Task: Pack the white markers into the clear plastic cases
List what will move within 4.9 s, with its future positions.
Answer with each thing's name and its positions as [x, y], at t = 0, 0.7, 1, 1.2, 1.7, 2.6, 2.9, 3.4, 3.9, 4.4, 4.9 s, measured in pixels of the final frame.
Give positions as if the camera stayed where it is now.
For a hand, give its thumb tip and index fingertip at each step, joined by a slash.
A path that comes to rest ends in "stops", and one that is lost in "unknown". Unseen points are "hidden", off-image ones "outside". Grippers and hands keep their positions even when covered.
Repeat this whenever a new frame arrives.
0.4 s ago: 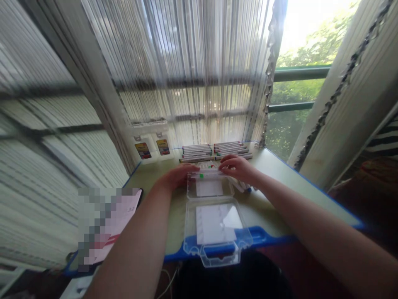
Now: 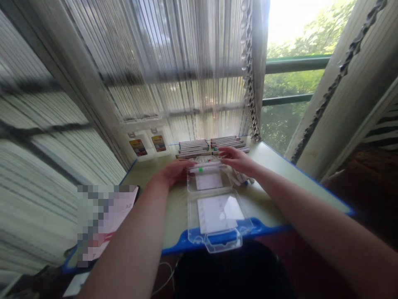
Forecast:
right hand: [221, 161]/[216, 151] [219, 163]/[215, 158] [219, 164]/[216, 160] [221, 164]/[218, 161] [232, 154]/[230, 154] [228, 166]/[226, 165] [227, 165]/[224, 165] [227, 165]/[224, 166] [228, 169]/[225, 167] [230, 150]/[229, 142] [225, 151]/[228, 137]

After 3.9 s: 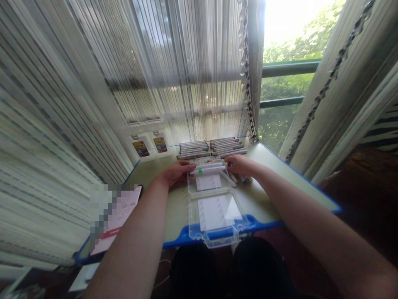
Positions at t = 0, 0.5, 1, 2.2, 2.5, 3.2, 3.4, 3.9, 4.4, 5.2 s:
white marker with pale cap: hidden [226, 151] [220, 153] [206, 181] [204, 172] [204, 167] [204, 166] [204, 172] stops
left hand: [197, 167]/[195, 168] [196, 166]/[194, 167] [196, 166]/[195, 168] [196, 166]/[194, 167] [198, 166]/[195, 168] [198, 167]/[194, 168] [197, 166]/[195, 168] [197, 167]/[195, 168] [197, 166]/[195, 167] [200, 175]/[200, 166]
right hand: [225, 168]/[223, 166] [228, 150]/[227, 142] [222, 151]/[225, 138] [215, 172]/[212, 168] [217, 168]/[212, 164] [218, 165]/[218, 170] [217, 167]/[218, 171] [218, 168]/[219, 170] [216, 168]/[216, 158] [215, 171]/[212, 156]

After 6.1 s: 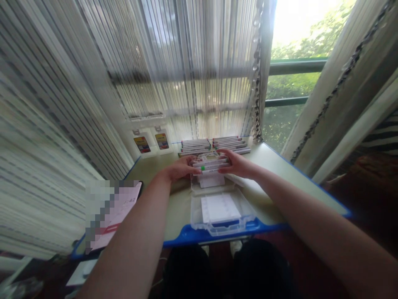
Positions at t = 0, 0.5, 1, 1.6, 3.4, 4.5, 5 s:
white marker with green band: [210, 167] [210, 164] [211, 164] [210, 162] [204, 160] [205, 160] [207, 158]
white marker with black band: hidden hidden hidden [236, 177] [218, 158] [210, 162] [218, 145]
left hand: [203, 173]/[202, 163] [203, 173]/[201, 172] [202, 173]/[202, 170] [203, 173]/[202, 168] [199, 167]/[196, 165] stops
right hand: [219, 172]/[215, 152] [221, 169]/[217, 148] [222, 170]/[218, 147] [222, 169]/[217, 147] [223, 164]/[223, 162] [219, 164]/[212, 160] [226, 155]/[223, 154]

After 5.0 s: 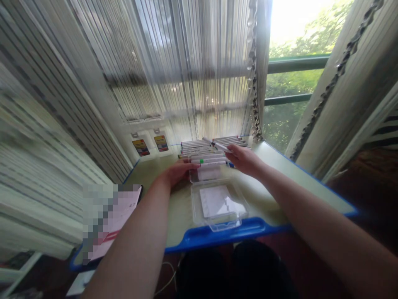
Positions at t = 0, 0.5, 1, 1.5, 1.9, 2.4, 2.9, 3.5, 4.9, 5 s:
white marker with black band: [218, 146] [209, 162] [208, 166] stops
left hand: [201, 168]/[200, 166] [196, 159]/[198, 166] [198, 164]/[199, 166] [199, 165]/[201, 165] [199, 168]/[203, 165] [201, 172]/[203, 166] [201, 172]/[203, 165] [200, 167]/[202, 164] [194, 170]/[199, 165] [195, 168]/[197, 164]
right hand: [226, 156]/[224, 155] [220, 164]/[217, 164] [220, 168]/[220, 167] [219, 168]/[218, 168] [220, 169]/[219, 167] [223, 161]/[225, 153] [223, 168]/[222, 151] [225, 164]/[222, 150] [228, 161]/[221, 150] [228, 158]/[221, 150]

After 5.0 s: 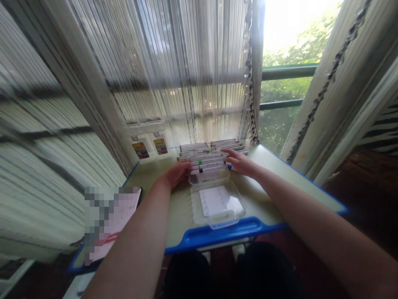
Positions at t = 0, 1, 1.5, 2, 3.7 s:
white marker with blue cap: hidden hidden [238, 156] [216, 166] [232, 189]
right hand: [226, 159]/[220, 151] [229, 172]/[225, 171] [238, 147]/[232, 132] [226, 152]/[225, 148] [227, 188]/[236, 187]

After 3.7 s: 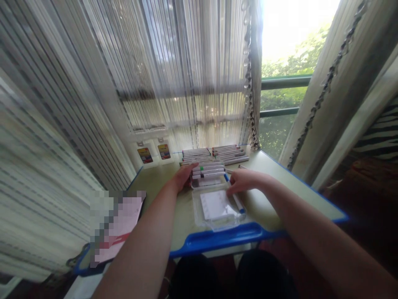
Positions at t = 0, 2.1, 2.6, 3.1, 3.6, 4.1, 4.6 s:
white marker with blue cap: [234, 194] [208, 180] [207, 180] [207, 180] [208, 175] stops
white marker with gray cap: hidden [258, 177] [258, 177] [258, 177] [258, 177] [258, 177] [248, 173]
right hand: [229, 193]/[238, 192] [215, 181]/[215, 181] [215, 177]/[216, 177] [219, 178]/[221, 179] [219, 171]/[221, 167] stops

